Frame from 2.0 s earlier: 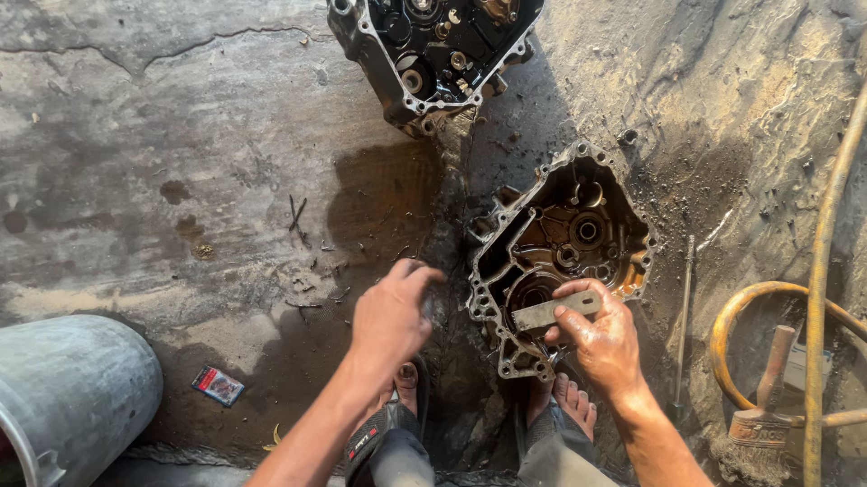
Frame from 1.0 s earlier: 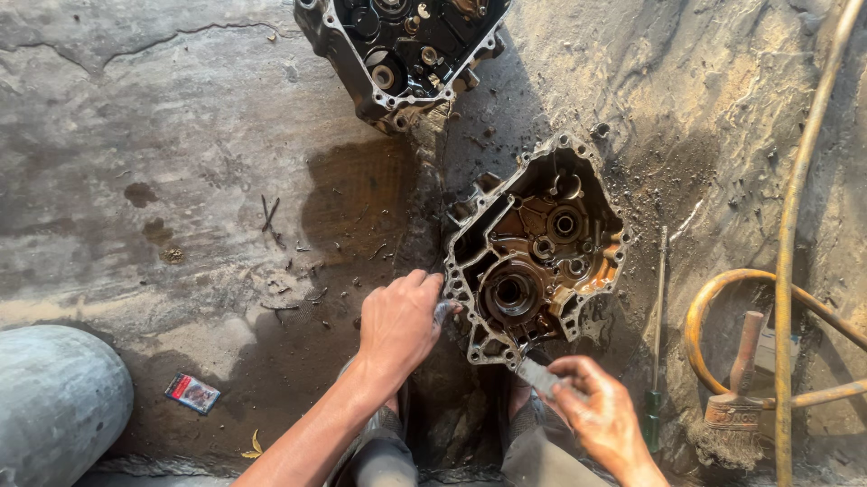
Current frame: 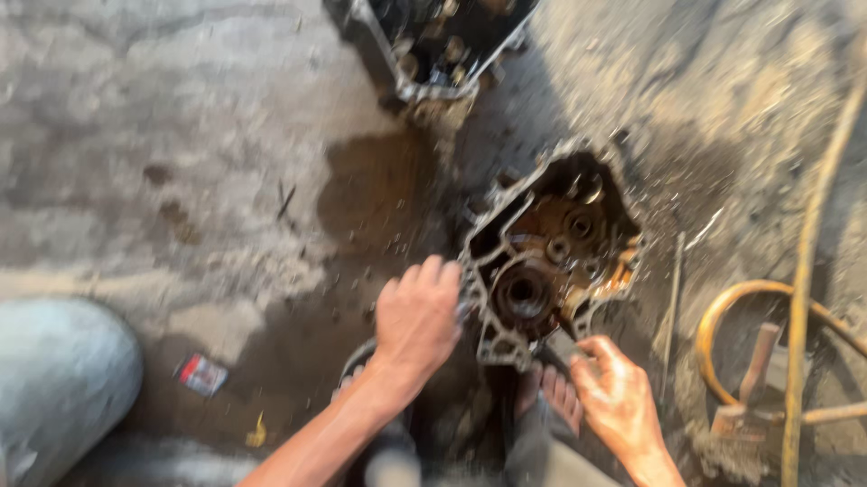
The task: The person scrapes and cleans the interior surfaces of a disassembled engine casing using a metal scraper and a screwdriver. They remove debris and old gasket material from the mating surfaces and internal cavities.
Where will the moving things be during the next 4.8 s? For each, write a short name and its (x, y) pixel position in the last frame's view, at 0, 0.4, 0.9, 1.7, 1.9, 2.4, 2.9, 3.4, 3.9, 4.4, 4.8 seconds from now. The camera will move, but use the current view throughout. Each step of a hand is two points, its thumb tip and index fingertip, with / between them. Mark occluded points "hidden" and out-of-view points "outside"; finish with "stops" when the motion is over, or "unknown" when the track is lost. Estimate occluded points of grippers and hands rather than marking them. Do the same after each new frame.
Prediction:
flat metal scraper blade: (565, 348) (568, 353) (573, 356) (561, 369) (546, 372) (528, 371) (571, 365) (583, 361) (590, 358) (514, 380) (495, 362)
left hand: (450, 302)/(448, 285) (495, 367)/(496, 357) (509, 377)/(502, 365) (448, 296)/(441, 278) (458, 329)/(471, 308) (476, 353)/(496, 326) (507, 370)/(494, 360) (528, 382)/(502, 358) (526, 325)/(516, 320) (463, 319)/(447, 315) (452, 353)/(460, 339)
right hand: (568, 355)/(571, 343) (578, 362)/(578, 358) (581, 367)/(580, 362) (571, 385)/(563, 370) (549, 387)/(553, 361) (539, 388)/(542, 364) (570, 380)/(569, 362) (581, 375)/(582, 354) (587, 371)/(587, 352) (519, 390)/(521, 377) (502, 367)/(496, 375)

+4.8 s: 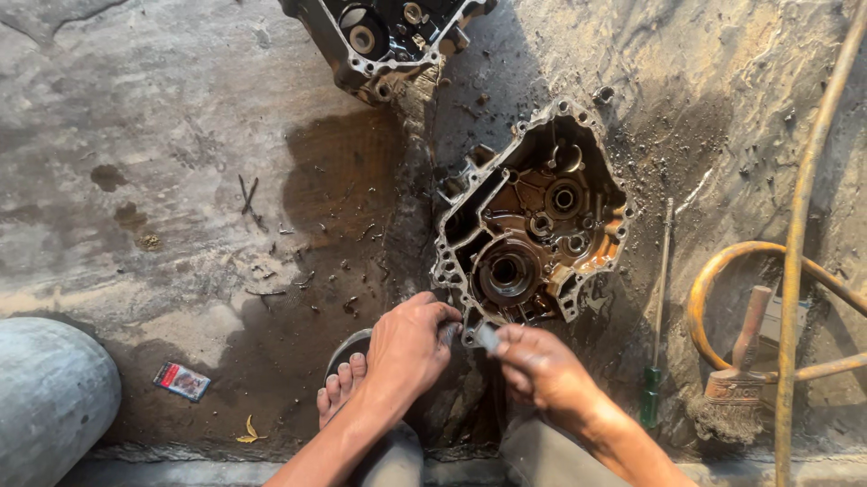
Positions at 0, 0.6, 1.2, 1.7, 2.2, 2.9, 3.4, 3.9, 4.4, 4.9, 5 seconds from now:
flat metal scraper blade: (492, 340) (535, 324) (542, 326) (550, 326) (565, 324) (571, 320) (558, 314) (549, 306) (558, 322) (569, 352) (561, 340)
left hand: (447, 332)/(455, 317) (474, 343)/(466, 340) (489, 344)/(476, 341) (479, 348)/(474, 343) (479, 340)/(466, 331) (484, 341)/(473, 334) (497, 341)/(484, 339) (493, 347)/(465, 333) (486, 338)/(467, 339) (465, 373)/(462, 367) (427, 362)/(434, 343)
right hand: (499, 344)/(493, 352) (541, 332)/(530, 337) (549, 332)/(533, 336) (556, 336)/(543, 336) (572, 333)/(557, 333) (576, 330)/(564, 328) (566, 326)/(558, 315) (549, 312)/(547, 304) (562, 317)/(560, 312) (565, 326)/(558, 320) (564, 341)/(557, 334)

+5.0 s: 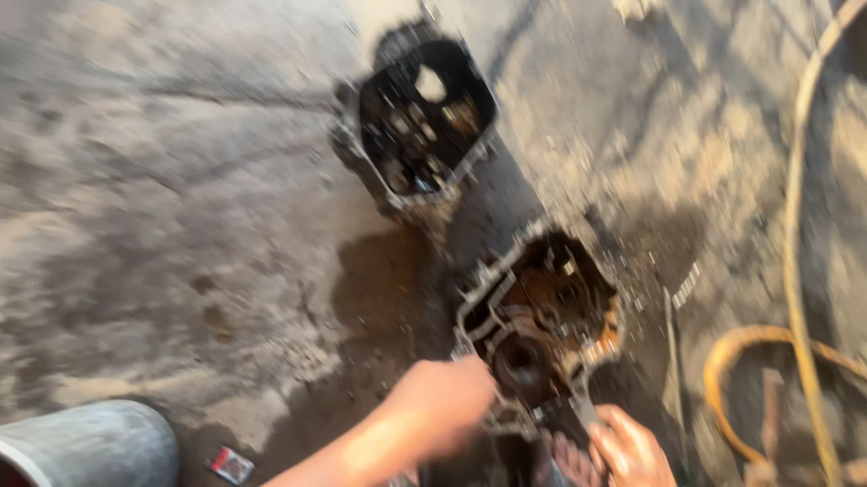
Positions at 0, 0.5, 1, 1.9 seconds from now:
flat metal scraper blade: (587, 413) (589, 381) (587, 381) (595, 385)
left hand: (453, 420)/(460, 403) (431, 355)/(429, 345) (484, 395)/(496, 384) (543, 307)/(549, 283)
right hand: (588, 412)/(584, 407) (595, 393)/(586, 391) stops

